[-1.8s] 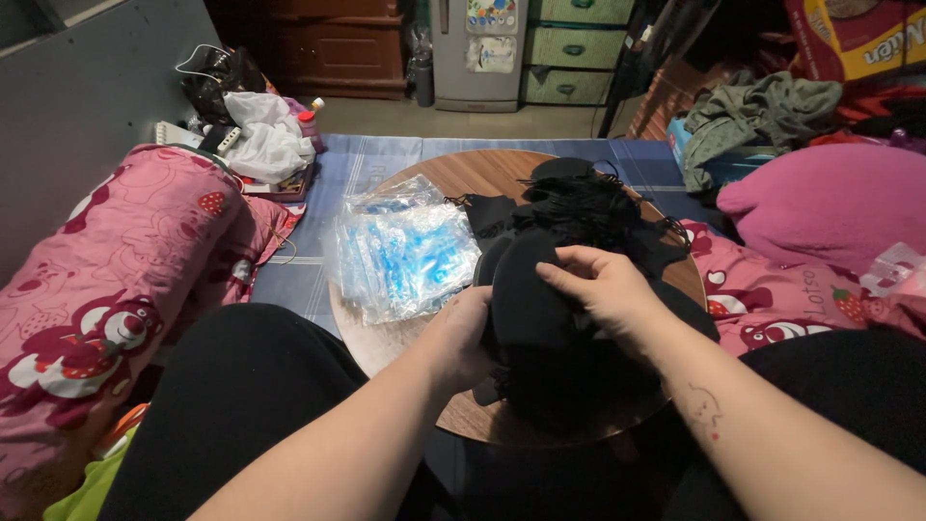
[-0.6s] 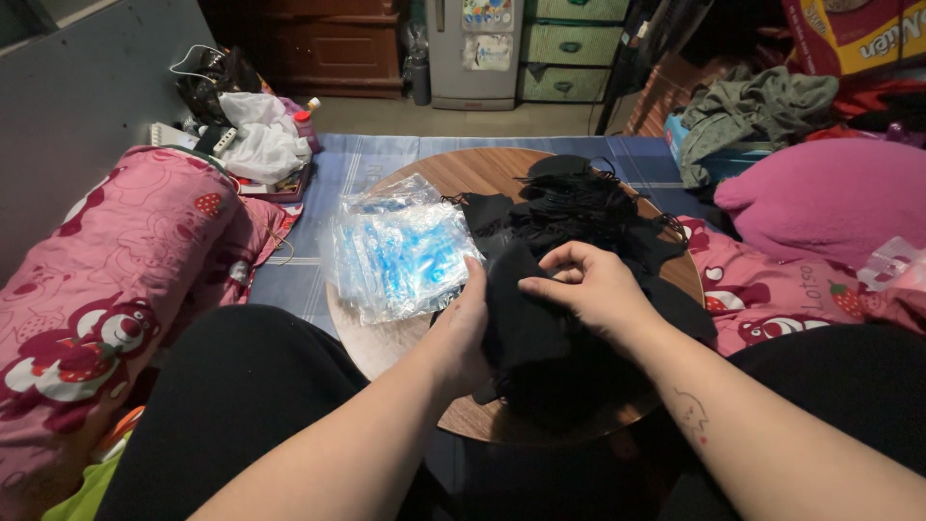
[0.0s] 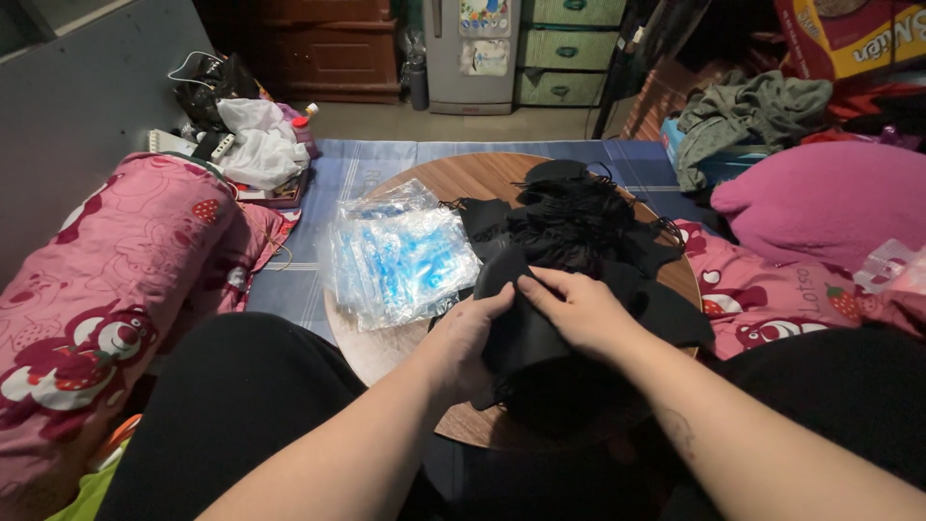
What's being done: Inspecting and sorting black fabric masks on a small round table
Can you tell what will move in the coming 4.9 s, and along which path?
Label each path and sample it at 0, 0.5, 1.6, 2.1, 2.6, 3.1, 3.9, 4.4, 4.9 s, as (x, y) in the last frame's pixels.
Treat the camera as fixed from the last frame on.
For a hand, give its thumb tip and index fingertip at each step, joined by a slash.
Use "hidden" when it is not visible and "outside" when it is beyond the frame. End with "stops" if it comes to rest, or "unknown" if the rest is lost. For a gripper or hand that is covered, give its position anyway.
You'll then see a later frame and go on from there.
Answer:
stack of black fabric masks: (521, 318) (523, 317) (521, 323) (522, 321) (496, 320) (518, 314) stops
black fabric mask: (677, 314) (677, 314) (650, 309) (653, 248) (529, 304) (520, 310) (523, 313) hidden hidden
left hand: (517, 273)/(508, 284) (508, 275)/(500, 286) (512, 280)/(499, 286) (511, 280)/(499, 285) (515, 284)/(505, 289) (451, 241)/(508, 277) (518, 282)/(508, 287) (510, 280)/(498, 283) (509, 277)/(495, 283)
right hand: (518, 283)/(519, 276) (686, 302)/(722, 320) (651, 324)/(678, 308) (656, 227)/(673, 235) (539, 277)/(542, 260) (530, 283)/(539, 272) (527, 287)/(539, 279) (670, 280)/(681, 280) (655, 329)/(698, 331)

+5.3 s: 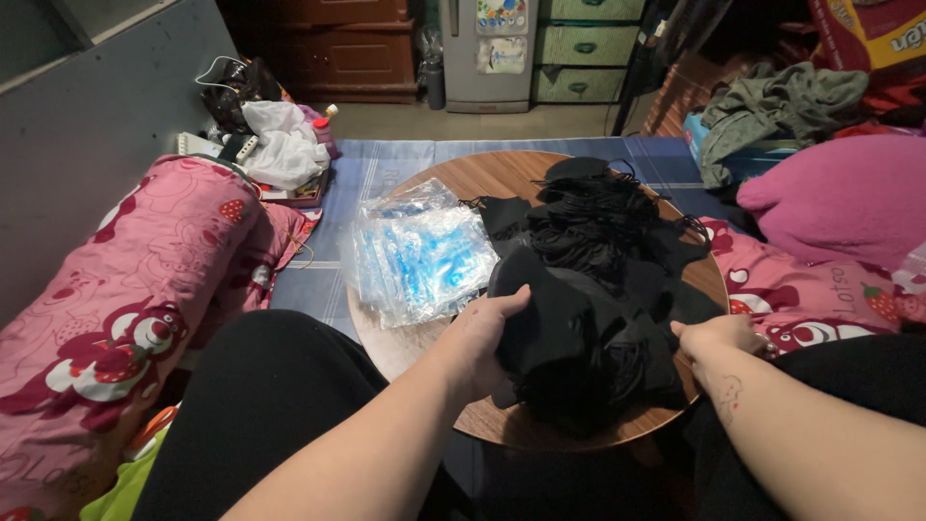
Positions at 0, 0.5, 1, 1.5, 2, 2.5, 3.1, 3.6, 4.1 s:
stack of black fabric masks: (544, 316) (545, 318) (541, 317) (519, 317) (537, 319) (540, 318) stops
black fabric mask: (689, 308) (685, 297) (685, 243) (574, 282) (558, 307) (552, 312) (551, 316) hidden hidden
left hand: (524, 290)/(537, 295) (533, 282)/(519, 288) (532, 277)/(517, 286) (536, 276)/(520, 292) (541, 281)/(544, 297) (495, 250)/(537, 287) (524, 259)/(528, 291) (542, 286)/(531, 289) (543, 253)/(546, 301)
right hand: (678, 326)/(739, 333) (677, 309)/(713, 300) (696, 222)/(702, 228) (575, 247)/(577, 242) (539, 285)/(546, 272) (537, 292)/(544, 279) (537, 296)/(545, 285) (541, 295)/(557, 281) (546, 291)/(556, 290)

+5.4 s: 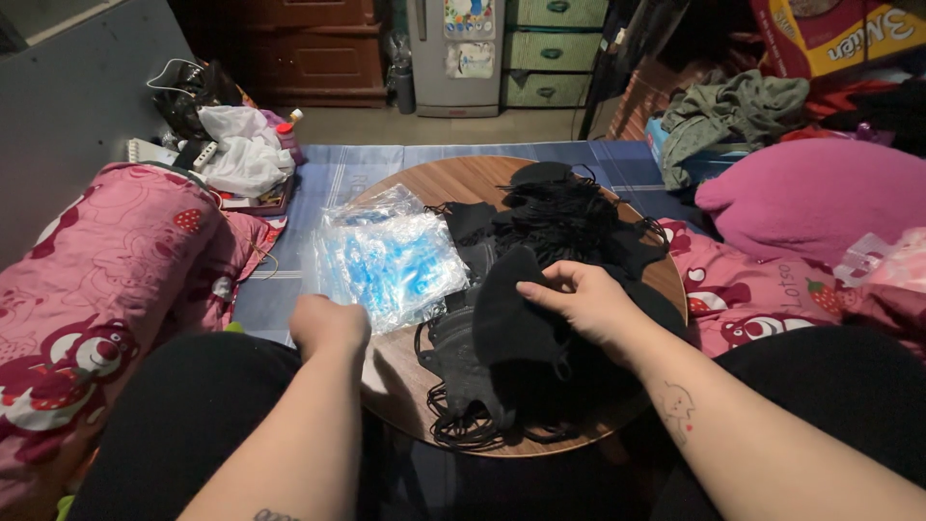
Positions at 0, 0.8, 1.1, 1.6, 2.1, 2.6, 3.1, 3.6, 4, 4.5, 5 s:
stack of black fabric masks: (518, 316) (519, 314) (519, 312) (510, 319) (512, 320) (508, 321) (510, 327) (509, 341) stops
clear plastic bag with blue print: (386, 266) (374, 262) (379, 272) (436, 288) (451, 295) (463, 305) (462, 310) (460, 303) (463, 289) (467, 311) (472, 304)
left hand: (346, 321)/(334, 312) (303, 234)/(308, 241) (313, 226)/(308, 230) (454, 279)/(466, 280) (452, 287)/(459, 282) (463, 288)/(461, 291) (453, 265)/(433, 310) (467, 273)/(472, 283) (465, 265)/(475, 270) (460, 274)/(468, 279) (469, 272)/(477, 281)
right hand: (522, 290)/(533, 288) (522, 288)/(532, 288) (522, 289)/(532, 286) (509, 308)/(515, 291) (514, 309)/(518, 294) (510, 305)/(516, 292) (512, 302)/(522, 291) (505, 313)/(515, 306) (503, 318)/(511, 311) (492, 339)/(505, 325) (499, 331)/(510, 321)

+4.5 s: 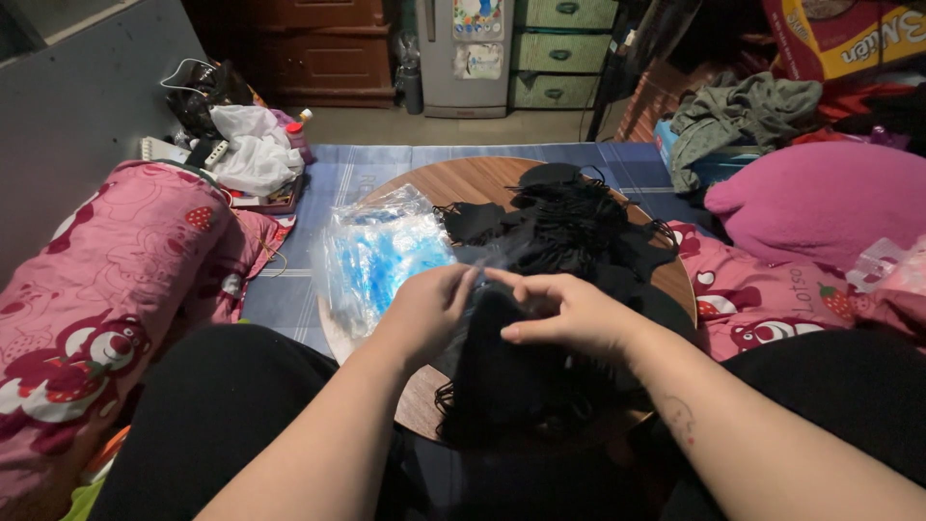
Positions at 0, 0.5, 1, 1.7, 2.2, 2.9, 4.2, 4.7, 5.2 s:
stack of black fabric masks: (514, 347) (516, 347) (521, 331) (522, 320) (533, 313) (525, 279) (507, 271) (530, 266) (516, 257)
clear plastic bag with blue print: (477, 311) (482, 304) (490, 305) (497, 302) (507, 278) (529, 274) (513, 269) (530, 260) (517, 247)
left hand: (471, 274)/(478, 279) (479, 272)/(488, 282) (487, 276)/(502, 264) (490, 279)/(502, 263) (545, 296)/(558, 279) (606, 335)/(603, 321) (467, 258)/(467, 269) (497, 266)/(487, 265) (488, 257)/(484, 258)
right hand: (501, 340)/(515, 326) (508, 332)/(520, 322) (526, 301)/(528, 303) (531, 273)/(530, 292) (536, 275)/(542, 288) (544, 287)/(549, 285) (643, 217)/(594, 247) (589, 224)/(575, 231) (561, 236)/(535, 247)

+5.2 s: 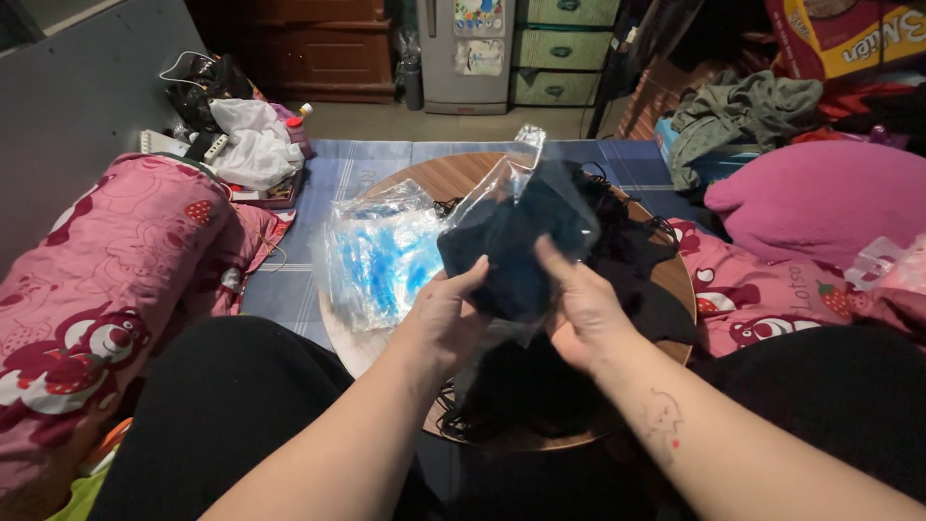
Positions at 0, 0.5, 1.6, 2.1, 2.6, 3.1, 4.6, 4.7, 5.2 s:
stack of black fabric masks: (515, 252) (516, 276) hidden hidden hidden hidden hidden hidden hidden
clear plastic bag with blue print: (517, 242) (516, 270) hidden hidden hidden hidden hidden hidden hidden
left hand: (487, 251)/(483, 253) (504, 250)/(493, 262) (390, 256)/(409, 260) (395, 264)/(414, 266) (397, 271)/(415, 271) (398, 273)/(416, 272) (408, 274)/(428, 279) stops
right hand: (561, 231)/(535, 242) (542, 253)/(546, 250) unknown

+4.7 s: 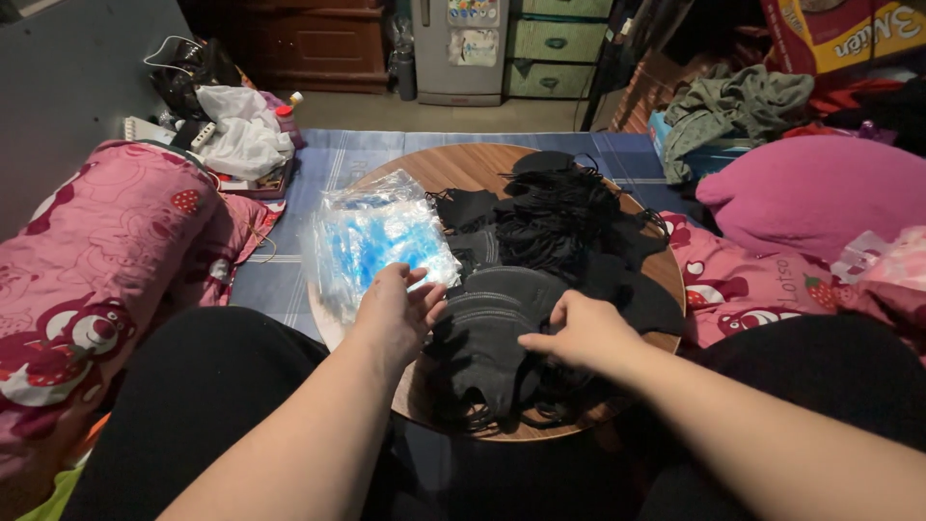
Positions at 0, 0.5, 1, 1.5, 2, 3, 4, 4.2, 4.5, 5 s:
black fabric mask: (491, 355) (490, 353) (514, 319) (537, 318) (507, 302) (459, 282) (441, 281) (441, 280) (441, 281) (449, 285)
black fabric mask: hidden hidden hidden hidden hidden (511, 343) (511, 343) (511, 343) (511, 345) (527, 305)
left hand: (401, 265)/(420, 270) (405, 270)/(423, 276) (406, 279)/(423, 282) (443, 255)/(465, 280) (499, 275)/(495, 287) (455, 241)/(443, 263) (425, 237)/(422, 262) (425, 238)/(422, 262) (425, 240)/(423, 264) (444, 242)/(440, 262)
right hand: (522, 344)/(558, 330) (525, 346)/(544, 350) (558, 294)/(576, 295) (557, 258)/(559, 233) (564, 256)/(574, 246) (553, 320)/(570, 303) (521, 350)/(535, 331) (518, 354)/(532, 333) (519, 357)/(536, 341) (549, 263)/(559, 241)

